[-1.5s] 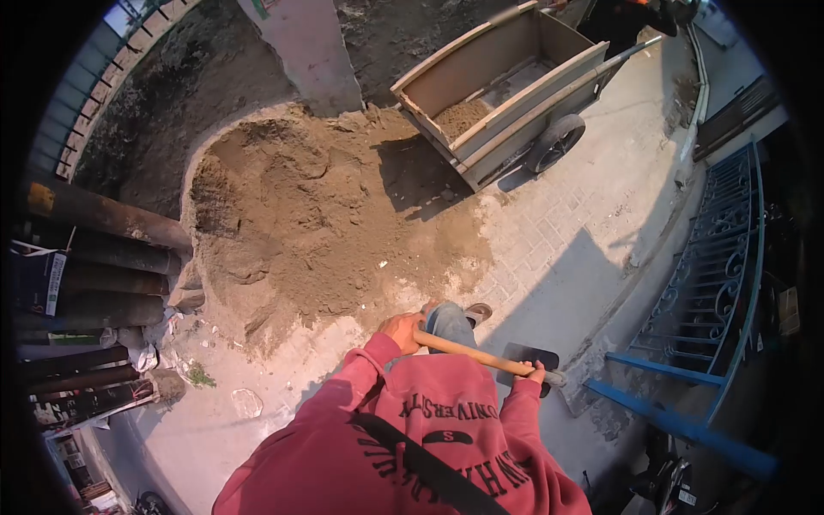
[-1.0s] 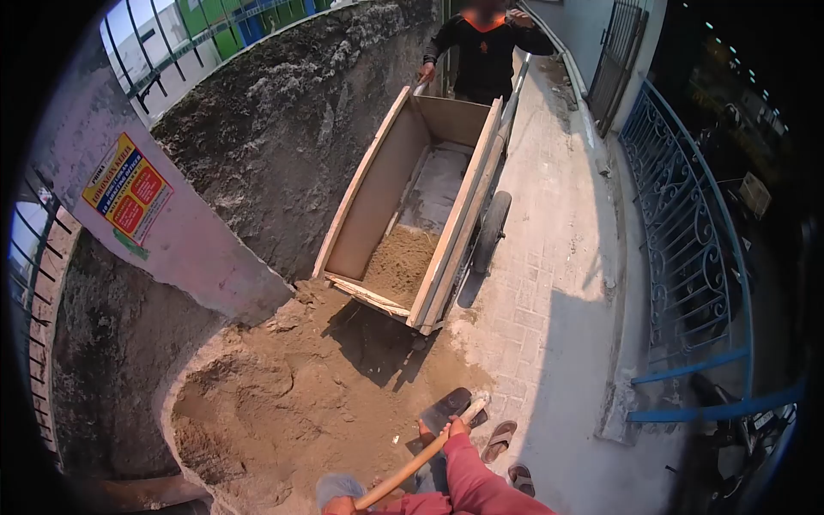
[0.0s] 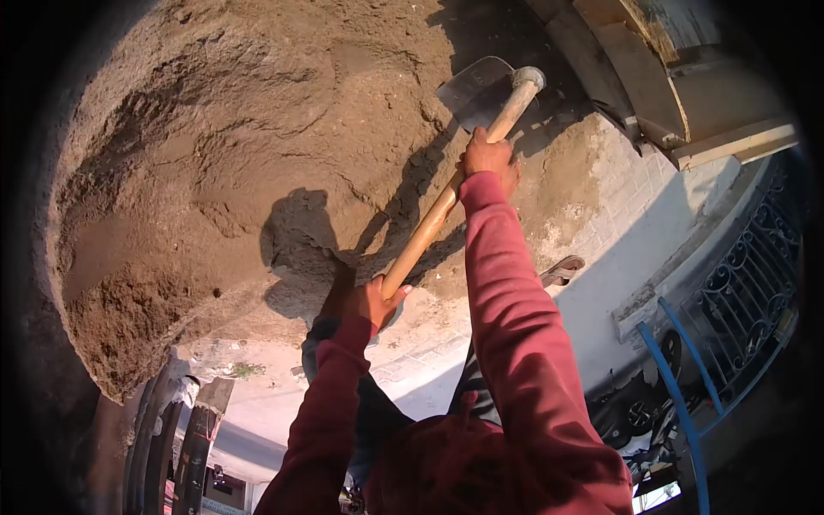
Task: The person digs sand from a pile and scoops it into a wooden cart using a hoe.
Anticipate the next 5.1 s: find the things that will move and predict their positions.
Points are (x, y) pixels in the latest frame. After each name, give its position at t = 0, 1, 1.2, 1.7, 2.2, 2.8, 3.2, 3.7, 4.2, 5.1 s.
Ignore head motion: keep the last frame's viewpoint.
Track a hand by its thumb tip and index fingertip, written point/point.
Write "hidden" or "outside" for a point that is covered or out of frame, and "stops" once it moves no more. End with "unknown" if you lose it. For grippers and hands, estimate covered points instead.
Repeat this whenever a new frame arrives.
wooden-handled hoe: (463, 178) hidden hidden hidden (363, 163) (499, 235) hidden hidden (371, 107) (689, 317)
right hand: (468, 135)/(473, 151) (780, 189)/(781, 194) unknown

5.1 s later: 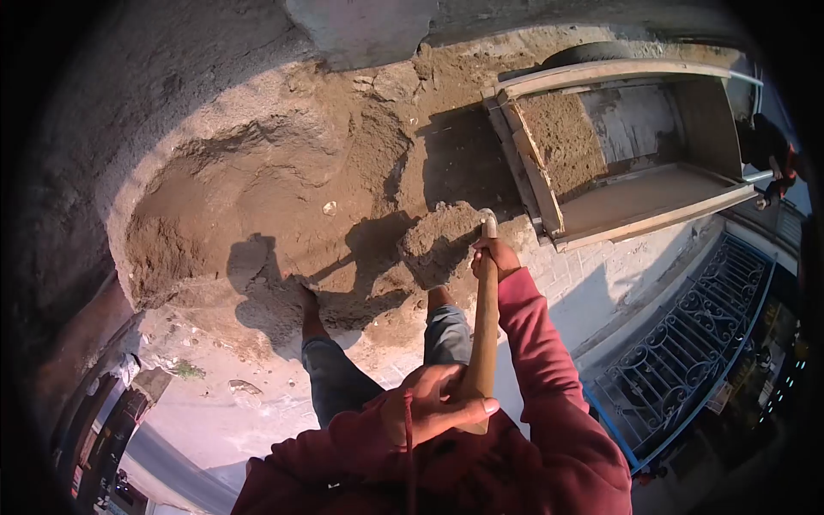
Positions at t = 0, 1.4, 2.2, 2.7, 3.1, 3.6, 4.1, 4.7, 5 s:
wooden-handled hoe: (487, 290) (323, 280) (599, 307) (638, 234) (471, 172) (329, 293) (437, 312) (597, 262) (434, 181)
left hand: (486, 408)/(477, 398) (315, 336)/(310, 348) (592, 488)/(556, 444) (501, 303)/(491, 282) (427, 286)/(414, 277) (325, 355)/(318, 367) (422, 435)/(411, 404) (489, 291)/(478, 272) (401, 279)/(388, 269)
right hand: (476, 241)/(481, 243) (326, 256)/(327, 262) (574, 218)/(581, 227) (645, 205)/(643, 213) (452, 150)/(458, 157) (331, 276)/(335, 281) (436, 255)/(441, 257) (618, 228)/(623, 234) (428, 151)/(431, 159)

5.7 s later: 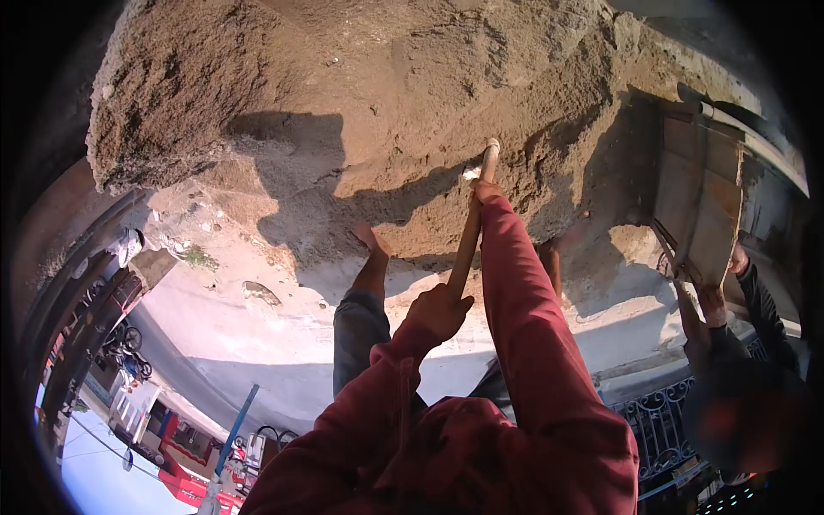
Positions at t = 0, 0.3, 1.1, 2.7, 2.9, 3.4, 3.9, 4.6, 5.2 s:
wooden-handled hoe: (475, 216) (604, 294) hidden (782, 398) hidden hidden (477, 124) (725, 372) hidden
left hand: (472, 304)/(454, 303) (649, 416)/(613, 406) (708, 339)/(721, 319) (461, 514)/(457, 505) outside outside (324, 493)/(314, 483) outside/(712, 468) (752, 367)/(755, 344)
right hand: (471, 183)/(471, 188) (569, 214)/(576, 220) unknown

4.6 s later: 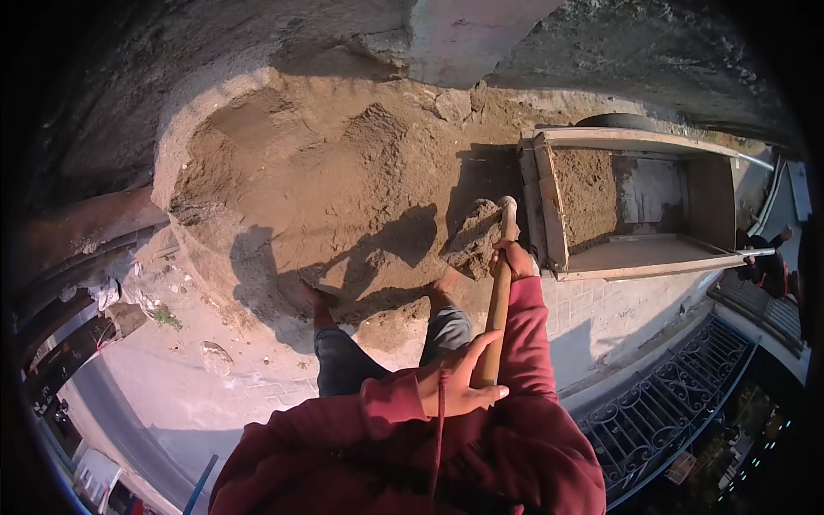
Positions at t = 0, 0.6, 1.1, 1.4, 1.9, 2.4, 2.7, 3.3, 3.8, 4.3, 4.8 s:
wooden-handled hoe: (502, 277) (662, 251) (307, 231) (329, 241) (555, 324) (717, 277) (519, 147) (331, 231) (476, 296) (652, 291) (611, 149)
left hand: (494, 392)/(492, 326) (541, 266)/(533, 250) (285, 291)/(276, 293) (328, 289)/(316, 294) (527, 431)/(516, 388) (608, 275)/(598, 258) (398, 203)/(391, 199) (325, 266)/(318, 260) (488, 355)/(452, 346) (526, 337)/(514, 314) (504, 221)/(491, 219)
right hand: (496, 243)/(499, 246) (702, 222)/(690, 230) (288, 249)/(294, 254) (326, 236)/(327, 240) (574, 261)/(574, 267) (775, 268)/(768, 268) (504, 127)/(516, 137) (362, 259)/(358, 271) (493, 256)/(482, 257) (696, 259)/(684, 262) (615, 112)/(612, 119)

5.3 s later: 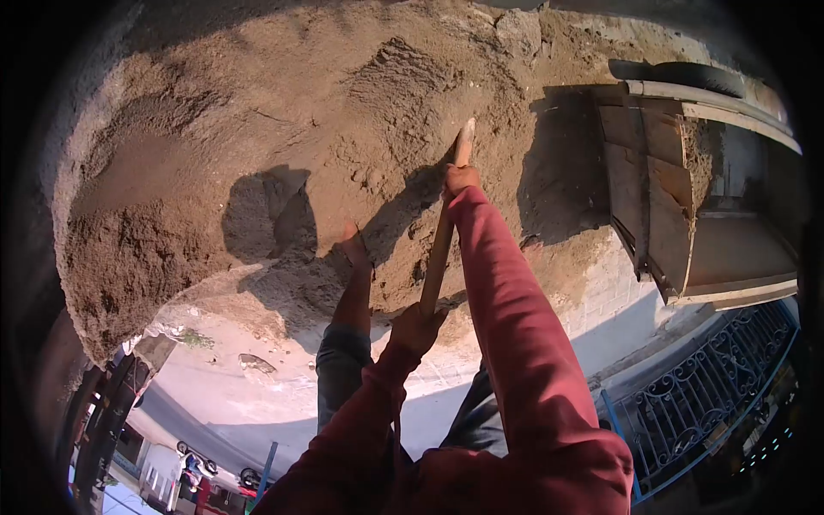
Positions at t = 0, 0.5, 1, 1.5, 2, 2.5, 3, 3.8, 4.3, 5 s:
wooden-handled hoe: (449, 212) (609, 356) hidden (799, 303) (486, 133) (475, 199) (703, 386) hidden (470, 197) (536, 328)
left hand: (448, 310)/(431, 320) outside/(622, 494) unknown
right hand: (447, 163)/(446, 173) (562, 230)/(573, 238) unknown

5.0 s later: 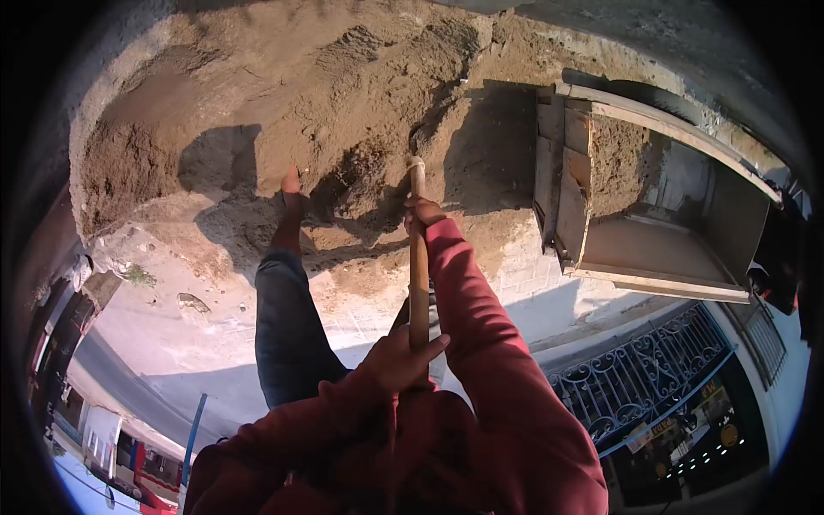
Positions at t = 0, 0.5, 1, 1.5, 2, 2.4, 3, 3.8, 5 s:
wooden-handled hoe: (418, 251) (642, 400) (621, 328) (446, 142) (349, 220) (442, 280) (636, 313) (390, 132) (616, 403)
left hand: (447, 339)/(423, 350) outside/(553, 491) (478, 323)/(476, 306) (404, 249)/(391, 250) (351, 281)/(343, 303) (461, 396)/(444, 392) (488, 347)/(492, 331) (367, 208)/(354, 225) outside/(518, 496)
right hand: (406, 199)/(409, 202) (662, 313)/(662, 321) (627, 315)/(621, 321) (448, 113)/(449, 122) (348, 194)/(348, 198) (433, 218)/(437, 225) (660, 288)/(653, 291) (395, 106)/(399, 116) (637, 317)/(635, 323)

